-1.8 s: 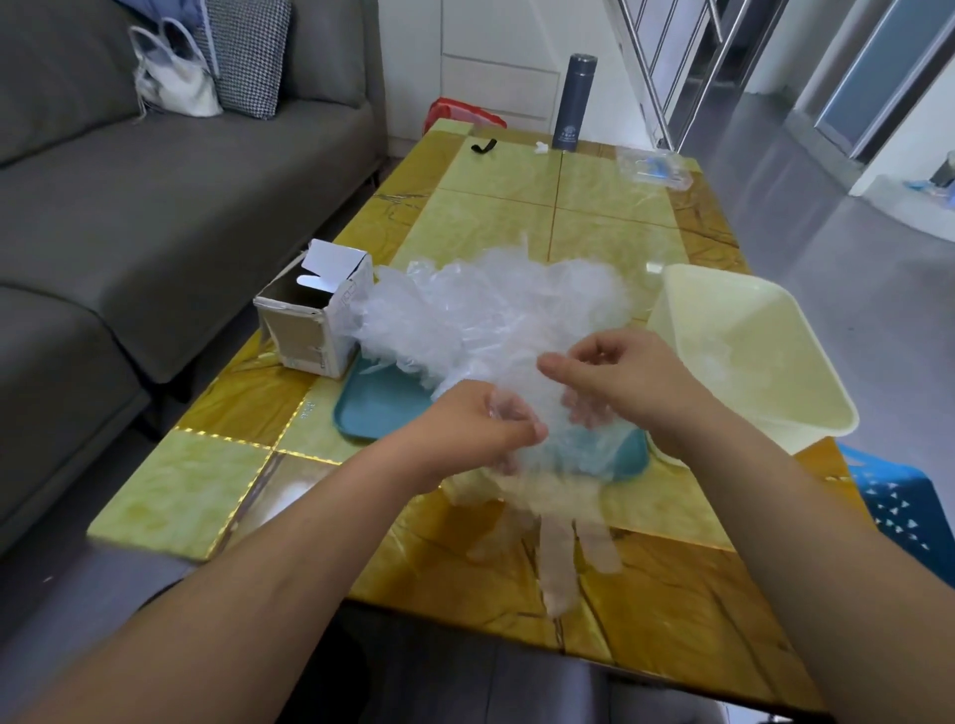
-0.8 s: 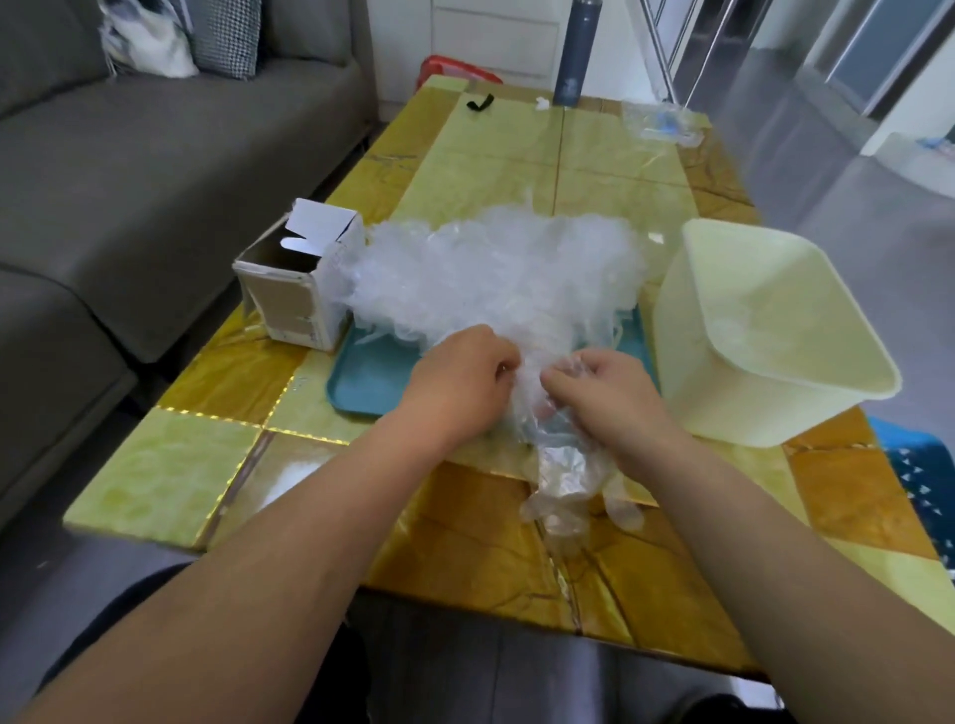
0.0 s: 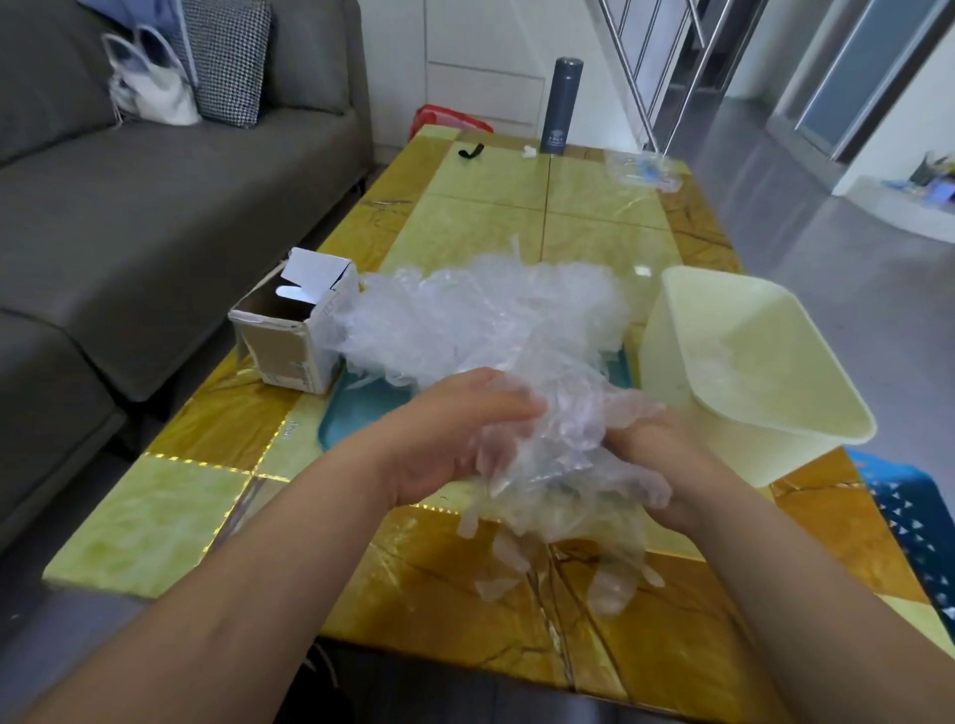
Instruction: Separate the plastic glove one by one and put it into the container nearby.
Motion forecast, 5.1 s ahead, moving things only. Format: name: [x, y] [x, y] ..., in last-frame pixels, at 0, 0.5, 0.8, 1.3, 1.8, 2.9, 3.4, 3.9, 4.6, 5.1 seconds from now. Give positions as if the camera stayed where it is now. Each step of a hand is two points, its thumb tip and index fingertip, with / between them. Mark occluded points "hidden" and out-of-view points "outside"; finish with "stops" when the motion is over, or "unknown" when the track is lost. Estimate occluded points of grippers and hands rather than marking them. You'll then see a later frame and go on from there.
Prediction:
clear plastic glove: [567, 478] [572, 513] [570, 518] [561, 487] [564, 467] [748, 348] [728, 396] hidden hidden hidden
clear plastic glove: hidden hidden hidden hidden hidden hidden hidden hidden [529, 377] [526, 431]
left hand: [547, 400]/[539, 407] [564, 452]/[547, 437] [564, 448]/[552, 443] [510, 425]/[492, 406] [547, 431]/[533, 426] [675, 301]/[670, 344] [671, 315]/[652, 352] [519, 386]/[519, 358] [466, 312]/[477, 317] [506, 359]/[514, 364]
right hand: [568, 424]/[556, 416] [565, 446]/[561, 428] [617, 372]/[550, 408] [594, 427]/[576, 411] [623, 381]/[612, 388] [787, 293]/[772, 291] [724, 367]/[734, 362] [681, 311]/[693, 313] [565, 407]/[544, 378] [550, 402]/[551, 420]

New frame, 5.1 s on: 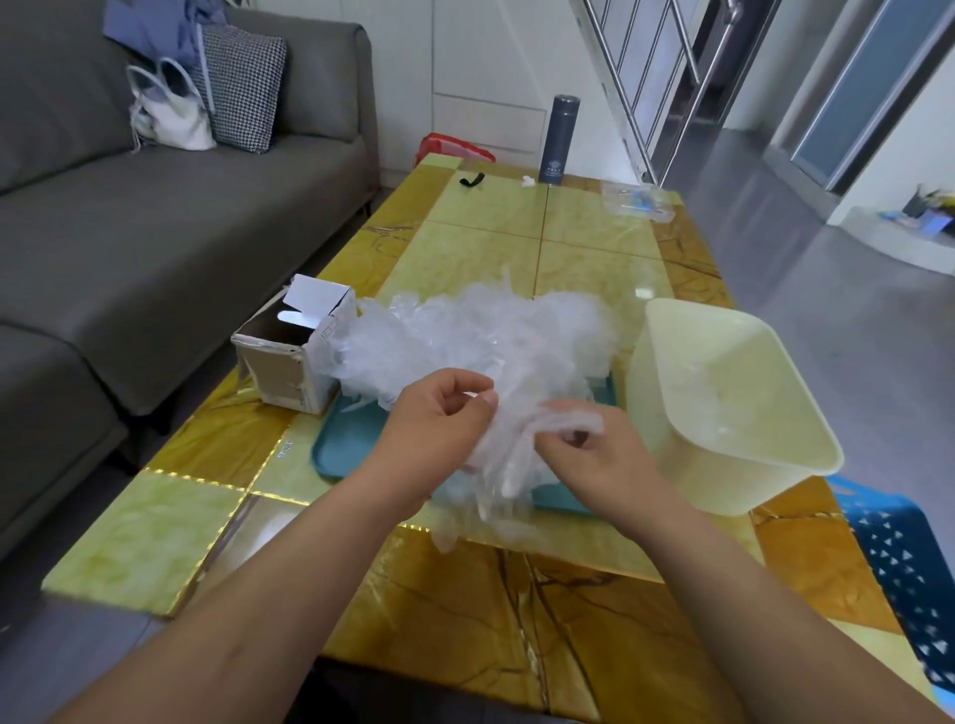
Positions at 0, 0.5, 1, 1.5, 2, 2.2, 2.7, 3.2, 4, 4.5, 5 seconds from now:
clear plastic glove: [507, 455] [527, 476] [504, 469] [518, 520] [531, 534] [528, 536] [551, 475] [614, 419] [719, 394] [699, 426] hidden
left hand: [490, 387]/[498, 392] [502, 410]/[503, 420] [463, 386]/[468, 391] [473, 408]/[487, 413] [521, 473]/[517, 480] [532, 466]/[528, 469] [435, 433]/[426, 451] [582, 383]/[571, 363] [674, 352]/[664, 352] [575, 363]/[579, 366] [500, 438]/[503, 413]
right hand: [531, 428]/[531, 446] [544, 451]/[545, 422] [583, 419]/[566, 446] [580, 432]/[562, 448] [599, 400]/[530, 426] [556, 446]/[539, 448] [584, 396]/[568, 400] [662, 343]/[648, 365] [730, 331]/[745, 303] [684, 386]/[676, 381] [554, 445]/[535, 425]

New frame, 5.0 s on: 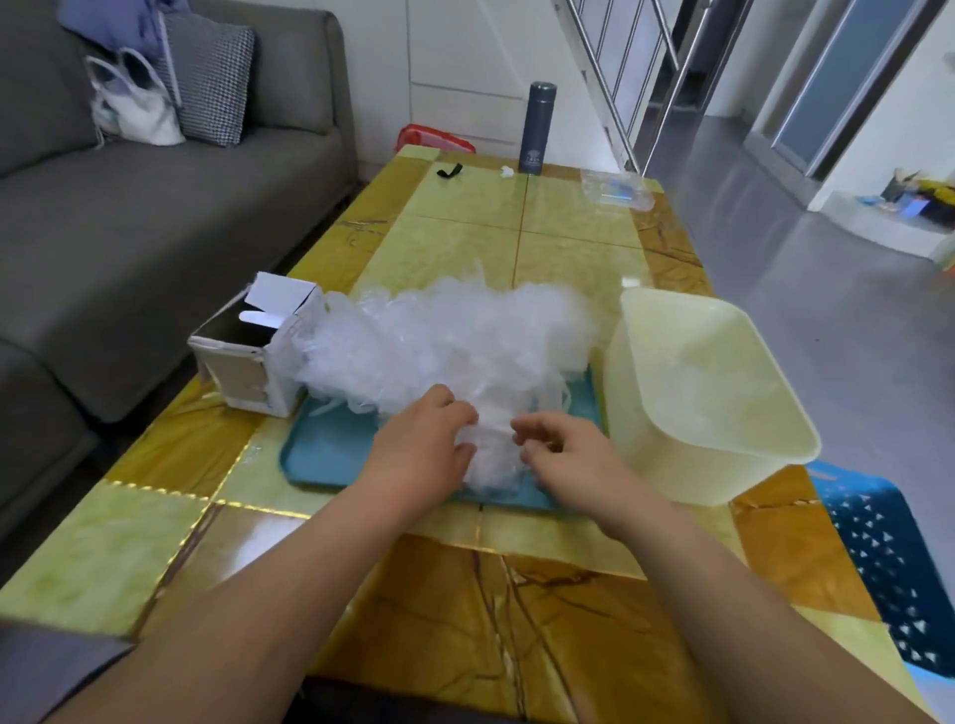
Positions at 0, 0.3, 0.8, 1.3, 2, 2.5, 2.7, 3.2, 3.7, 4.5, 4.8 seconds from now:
clear plastic glove: hidden hidden [522, 403] [520, 419] [504, 438] [513, 417] [500, 459] [515, 588] [544, 577] [506, 510] [501, 481]
left hand: [474, 435]/[477, 409] [480, 412]/[481, 414] [492, 394]/[501, 390] [505, 414]/[506, 422] [506, 418]/[491, 416] [469, 378]/[492, 376] [476, 430]/[482, 415] [515, 530]/[509, 499] [536, 517]/[524, 461] [512, 457]/[490, 451] [489, 440]/[496, 420]
right hand: [528, 442]/[510, 421] [539, 450]/[525, 405] [517, 424]/[540, 370] [563, 414]/[541, 410] [546, 450]/[512, 403] [565, 408]/[552, 401] [550, 425]/[553, 405] [517, 525]/[526, 505] [535, 434]/[519, 478] [549, 444]/[544, 413] [548, 436]/[528, 433]

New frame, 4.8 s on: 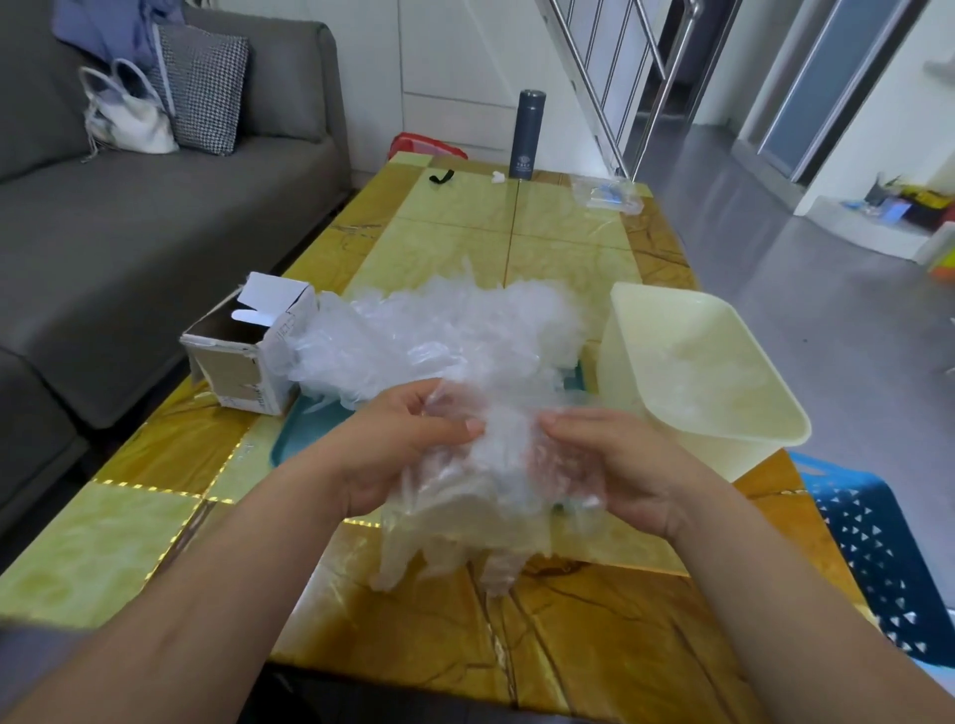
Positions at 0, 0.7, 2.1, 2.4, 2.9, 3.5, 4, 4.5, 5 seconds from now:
clear plastic glove: [492, 470] [508, 488] [447, 466] [450, 484] [550, 458] [690, 336] [695, 365] [668, 416] hidden
left hand: [480, 430]/[487, 410] [485, 419]/[488, 419] [418, 425]/[430, 432] [437, 446]/[446, 450] [499, 425]/[490, 446] [623, 261]/[621, 297] [639, 322]/[624, 345] [567, 309]/[577, 345] [453, 393]/[453, 371]
right hand: [538, 425]/[519, 424] [519, 432]/[496, 435] [529, 397]/[511, 431] [504, 424]/[478, 411] [545, 343]/[583, 374] [737, 325]/[729, 339] [729, 299]/[729, 237] [636, 386]/[631, 390] [512, 342]/[492, 333]

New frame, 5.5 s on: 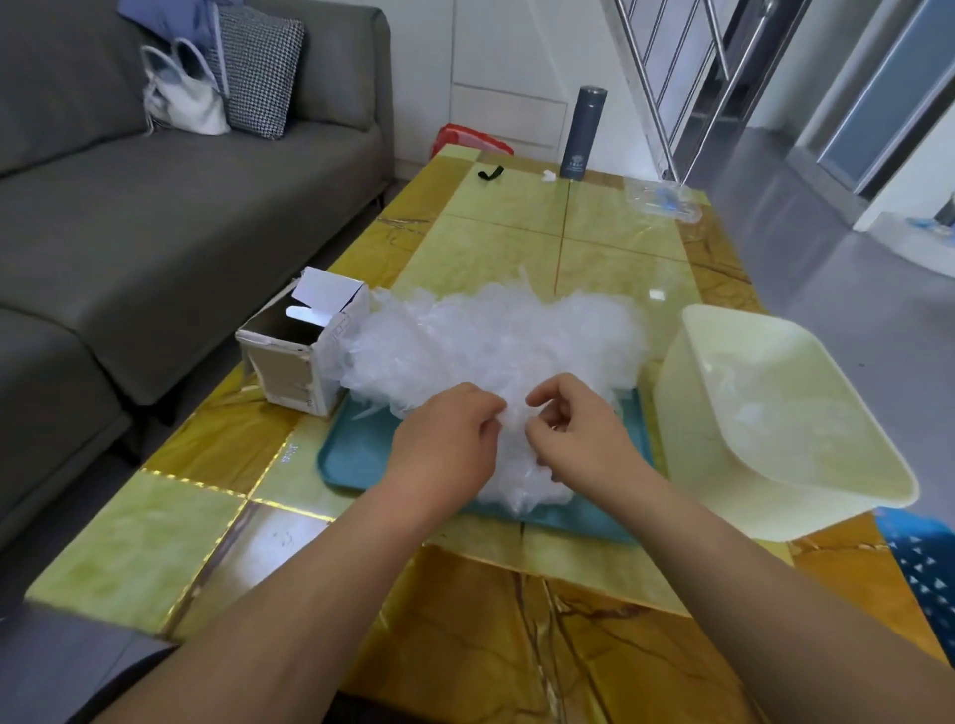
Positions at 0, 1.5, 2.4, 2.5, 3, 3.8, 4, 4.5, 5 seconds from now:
clear plastic glove: hidden [574, 395] [583, 557] [584, 555] [597, 519] [578, 554] [578, 546] [579, 547] [592, 558]
left hand: [492, 410]/[502, 397] [523, 398]/[527, 347] [544, 464]/[541, 475] [540, 460]/[534, 472] [537, 453]/[543, 445] [578, 475]/[612, 479] [573, 483]/[613, 480] [577, 481]/[577, 473] [568, 494]/[580, 487]
right hand: [539, 421]/[530, 405] [617, 444]/[611, 343] [614, 434]/[642, 505] [621, 449]/[648, 521] [661, 453]/[627, 467] [624, 473]/[617, 485] [622, 464]/[630, 486] [630, 465]/[617, 470] [637, 467]/[650, 430]

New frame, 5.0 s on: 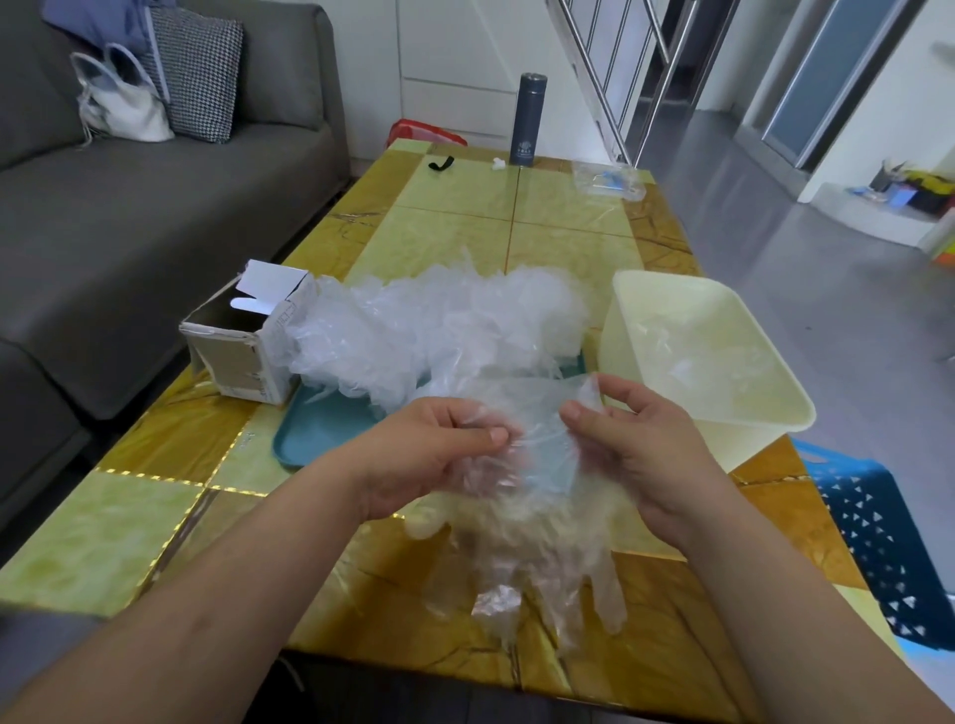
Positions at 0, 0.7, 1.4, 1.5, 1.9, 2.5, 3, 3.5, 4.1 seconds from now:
clear plastic glove: [530, 500] [554, 473] [697, 335] [704, 334] [674, 391] hidden hidden hidden hidden
clear plastic glove: hidden hidden hidden hidden hidden hidden [472, 412] [454, 409] [527, 462]
left hand: [503, 444]/[517, 438] [515, 388]/[544, 411] [641, 336]/[630, 363] [638, 331]/[623, 360] [619, 302]/[608, 359] [472, 387]/[459, 364] [439, 371]/[435, 383] [439, 343]/[434, 380] [488, 364]/[483, 383]
right hand: [562, 412]/[580, 382] [595, 390]/[574, 412] [722, 289]/[742, 269] [723, 264]/[769, 209] [630, 358]/[632, 329] [567, 275]/[558, 263] [510, 433]/[506, 373] [504, 389]/[563, 290] [544, 418]/[545, 412]

